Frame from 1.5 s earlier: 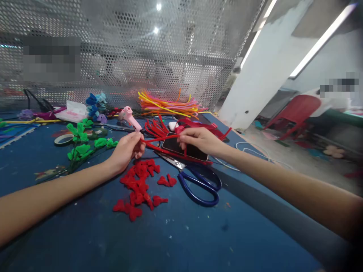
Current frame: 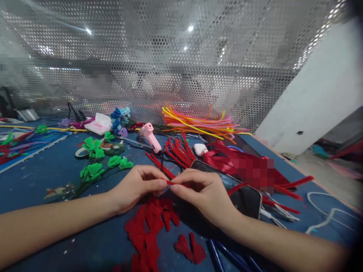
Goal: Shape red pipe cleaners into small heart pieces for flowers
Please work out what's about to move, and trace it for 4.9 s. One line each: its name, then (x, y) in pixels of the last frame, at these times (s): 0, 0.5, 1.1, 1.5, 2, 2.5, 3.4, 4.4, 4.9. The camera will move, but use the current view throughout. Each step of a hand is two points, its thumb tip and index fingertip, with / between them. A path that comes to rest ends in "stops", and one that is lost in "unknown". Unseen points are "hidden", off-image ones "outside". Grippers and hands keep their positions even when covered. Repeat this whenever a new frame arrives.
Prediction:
red pipe cleaner: (170, 183) (168, 202) (171, 182) (171, 183) (169, 184) (167, 182) (170, 193) (178, 190) (179, 188)
left hand: (171, 185)/(165, 184) (171, 213)/(166, 199) (168, 182)/(164, 185) (172, 188)/(166, 184) (169, 187)/(166, 181) (158, 178)/(159, 167) (170, 202)/(160, 184) (173, 198)/(164, 192) (173, 197)/(169, 202)
right hand: (171, 187)/(170, 186) (169, 215)/(170, 220) (169, 188)/(172, 191) (168, 192)/(172, 195) (169, 192)/(169, 195) (172, 185)/(171, 187) (167, 215)/(167, 222) (173, 208)/(170, 211) (173, 204)/(171, 206)

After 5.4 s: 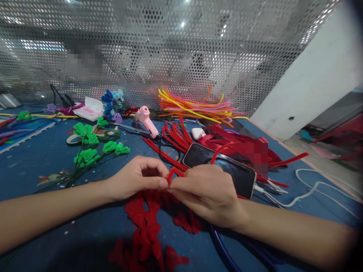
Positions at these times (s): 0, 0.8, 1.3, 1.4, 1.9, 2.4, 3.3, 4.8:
red pipe cleaner: (176, 172) (176, 172) (177, 175) (177, 175) (173, 163) (171, 163) stops
left hand: (172, 187)/(165, 185) (170, 187)/(165, 184) (170, 188)/(165, 185) (170, 188)/(165, 186) (169, 169)/(169, 165) (161, 157)/(161, 155) (162, 161)/(166, 162) (167, 164)/(167, 163)
right hand: (173, 189)/(167, 190) (174, 189)/(168, 192) (174, 188)/(168, 193) (174, 188)/(168, 193) (168, 178)/(177, 174) (175, 169)/(176, 159) (173, 165)/(166, 159) (174, 165)/(173, 168)

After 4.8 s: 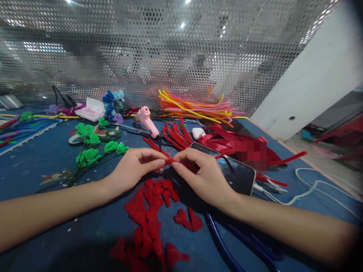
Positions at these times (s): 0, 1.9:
red pipe cleaner: (170, 160) (210, 156)
right hand: (174, 164)/(173, 167) (168, 201)/(164, 198)

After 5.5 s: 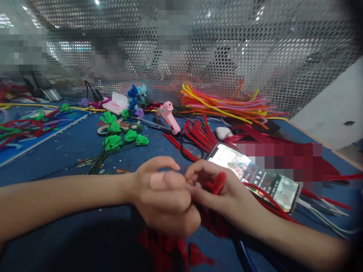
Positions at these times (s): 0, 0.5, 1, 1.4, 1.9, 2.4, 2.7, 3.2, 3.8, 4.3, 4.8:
red pipe cleaner: (250, 186) (245, 181) (242, 175) (249, 184) (244, 183) (263, 197) (266, 217) (220, 199) (226, 196) (240, 171) (247, 187)
smartphone: (253, 177) (253, 177) (253, 177) (253, 177) (253, 177) (253, 177) (253, 177) (245, 175) (275, 172) (264, 184) (264, 184)
left hand: (174, 183)/(179, 173) (189, 164)/(200, 165) (193, 176)/(192, 172) (187, 169)/(181, 162) (187, 168)/(177, 162) (190, 158)/(189, 155) (186, 165)/(187, 161) (175, 192)/(171, 186) (179, 194)/(173, 188) (185, 171)/(182, 157) (184, 186)/(180, 170)
right hand: (181, 189)/(184, 184) (180, 173)/(194, 208) (179, 178)/(189, 205) (181, 173)/(186, 189) (182, 170)/(185, 187) (187, 162)/(188, 181) (181, 170)/(180, 185) (224, 157)/(226, 142) (268, 146)/(266, 144) (183, 174)/(185, 185) (182, 192)/(185, 205)

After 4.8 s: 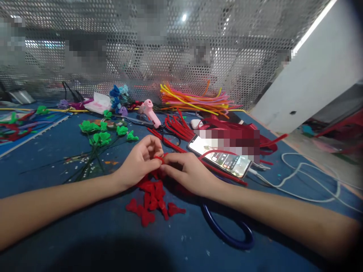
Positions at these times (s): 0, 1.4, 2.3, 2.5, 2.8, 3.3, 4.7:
red pipe cleaner: (203, 156) (154, 139) (154, 140) (151, 138) (153, 136) (168, 128) (169, 117)
left hand: (162, 163)/(158, 151) (154, 202)/(159, 204) (157, 200)/(159, 205) (158, 197)/(157, 204) (158, 195)/(156, 202) (161, 179)/(159, 182) (166, 168)/(163, 166)
right hand: (161, 168)/(163, 177) (166, 195)/(159, 196) (170, 201)/(166, 203) (169, 200)/(165, 202) (168, 198)/(165, 201) (167, 178)/(168, 184) (165, 169)/(176, 163)

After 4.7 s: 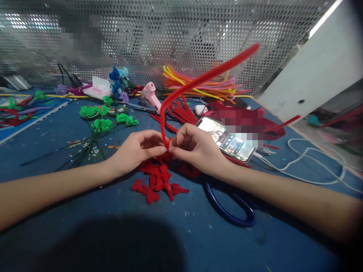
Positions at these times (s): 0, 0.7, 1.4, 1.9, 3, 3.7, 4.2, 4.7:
red pipe cleaner: (173, 96) (102, 99) (104, 172) (114, 193) (114, 183) (124, 202) (100, 169) (99, 182)
left hand: (169, 150)/(167, 148) (168, 151)/(164, 150) (169, 163)/(168, 163) (167, 169)/(166, 168) (162, 156)/(167, 157) (162, 165)/(161, 165) (163, 152)/(157, 167) (164, 162)/(156, 167)
right hand: (169, 150)/(180, 144) (167, 143)/(166, 143) (173, 162)/(170, 159) (170, 167)/(168, 165) (168, 152)/(171, 157) (166, 161)/(166, 162) (166, 153)/(168, 153) (168, 140)/(163, 155)

